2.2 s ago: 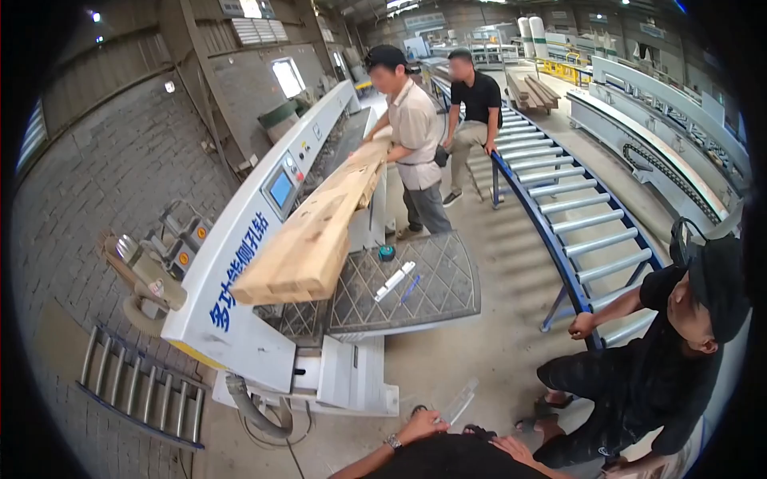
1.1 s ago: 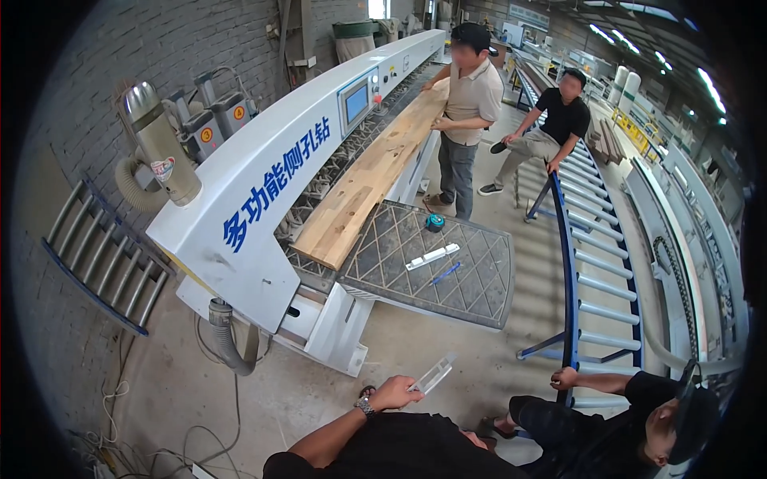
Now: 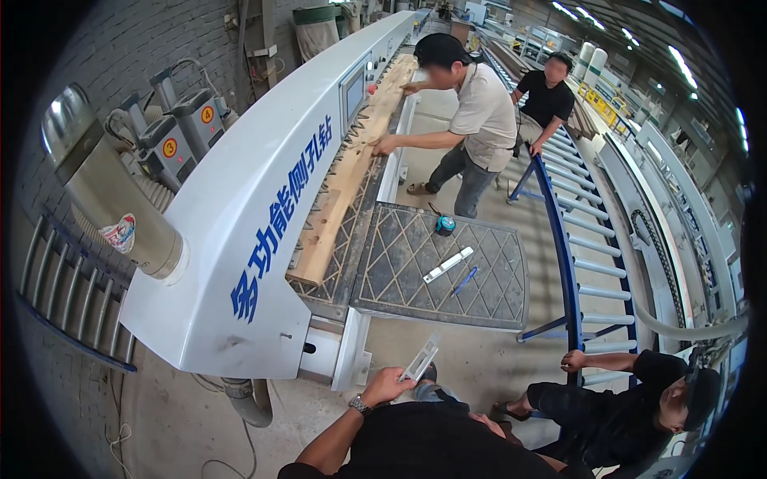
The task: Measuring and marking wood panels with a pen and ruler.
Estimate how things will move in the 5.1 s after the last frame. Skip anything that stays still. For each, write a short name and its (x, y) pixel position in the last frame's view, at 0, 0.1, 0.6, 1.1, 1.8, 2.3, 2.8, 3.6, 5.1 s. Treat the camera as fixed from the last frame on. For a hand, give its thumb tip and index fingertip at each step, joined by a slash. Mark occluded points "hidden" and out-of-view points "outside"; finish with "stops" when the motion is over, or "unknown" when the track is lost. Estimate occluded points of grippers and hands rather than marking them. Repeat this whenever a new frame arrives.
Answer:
long slotted metal lock plate: (421, 362) (422, 362) (422, 361) (424, 363) (440, 356) (486, 340) (512, 320) (515, 283) (507, 294)
left hand: (414, 383)/(407, 381) (417, 383)/(410, 382) (417, 383)/(410, 381) (416, 384)/(409, 385) (424, 381)/(418, 382) (478, 366)/(470, 369) (512, 352)/(504, 353) (530, 305)/(516, 312) (547, 351)/(540, 366)
right hand: (469, 437)/(465, 419) (469, 436)/(466, 419) (471, 438)/(468, 421) (466, 444)/(465, 424) (628, 349)/(583, 371) (697, 256)/(715, 299) (626, 283)/(622, 294) (556, 287)/(555, 286) (585, 267)/(572, 265)

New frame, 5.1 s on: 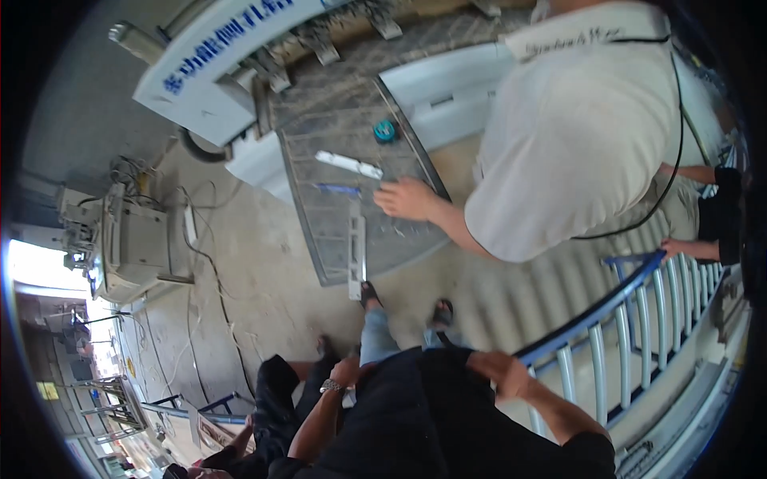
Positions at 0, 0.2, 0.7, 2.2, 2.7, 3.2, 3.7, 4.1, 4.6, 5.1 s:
left hand: (363, 357)/(350, 355) (363, 403)/(366, 405) (364, 374)/(358, 367) (382, 338)/(356, 333) (383, 337)/(357, 333) (382, 336)/(359, 332) (382, 337)/(359, 332) (383, 336)/(359, 333) (380, 336)/(356, 332) (377, 336)/(355, 334)
right hand: (481, 378)/(476, 353) (481, 372)/(480, 361) (478, 378)/(480, 379) (470, 309)/(495, 287) stops

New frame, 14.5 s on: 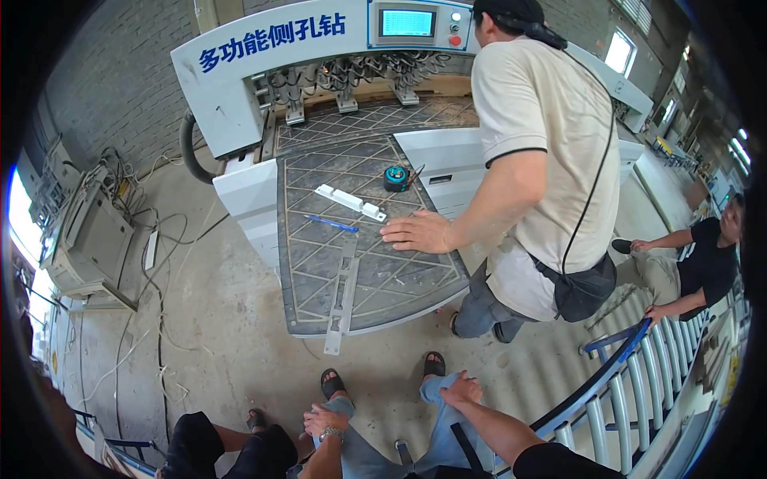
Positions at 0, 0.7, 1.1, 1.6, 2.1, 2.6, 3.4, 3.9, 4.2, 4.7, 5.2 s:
left hand: (337, 415)/(315, 411) (334, 418)/(316, 412) (335, 417)/(316, 412) (334, 415)/(315, 411) (335, 414)/(315, 410) (334, 415)/(315, 411) (330, 409)/(301, 403) (361, 407)/(342, 404) (370, 429)/(360, 418) (477, 411)/(455, 404) (538, 383)/(516, 390)
right hand: (444, 391)/(465, 377) (444, 391)/(465, 376) (444, 391)/(464, 377) (443, 391)/(464, 376) (444, 391)/(465, 375) (444, 391)/(465, 376) (429, 386)/(452, 376) (441, 395)/(464, 384) (498, 397)/(508, 391) (558, 351)/(559, 341) (564, 320)/(564, 311)

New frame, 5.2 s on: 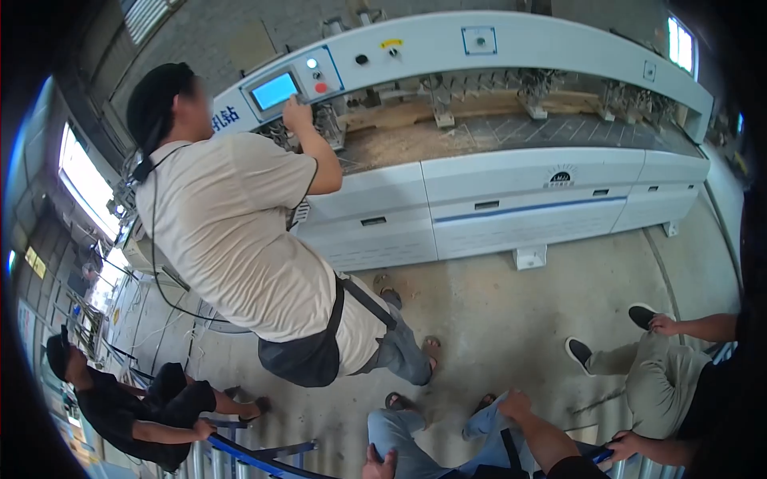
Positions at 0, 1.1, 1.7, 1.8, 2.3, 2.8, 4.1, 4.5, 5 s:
left hand: (393, 454)/(375, 447) outside/(403, 464) stops

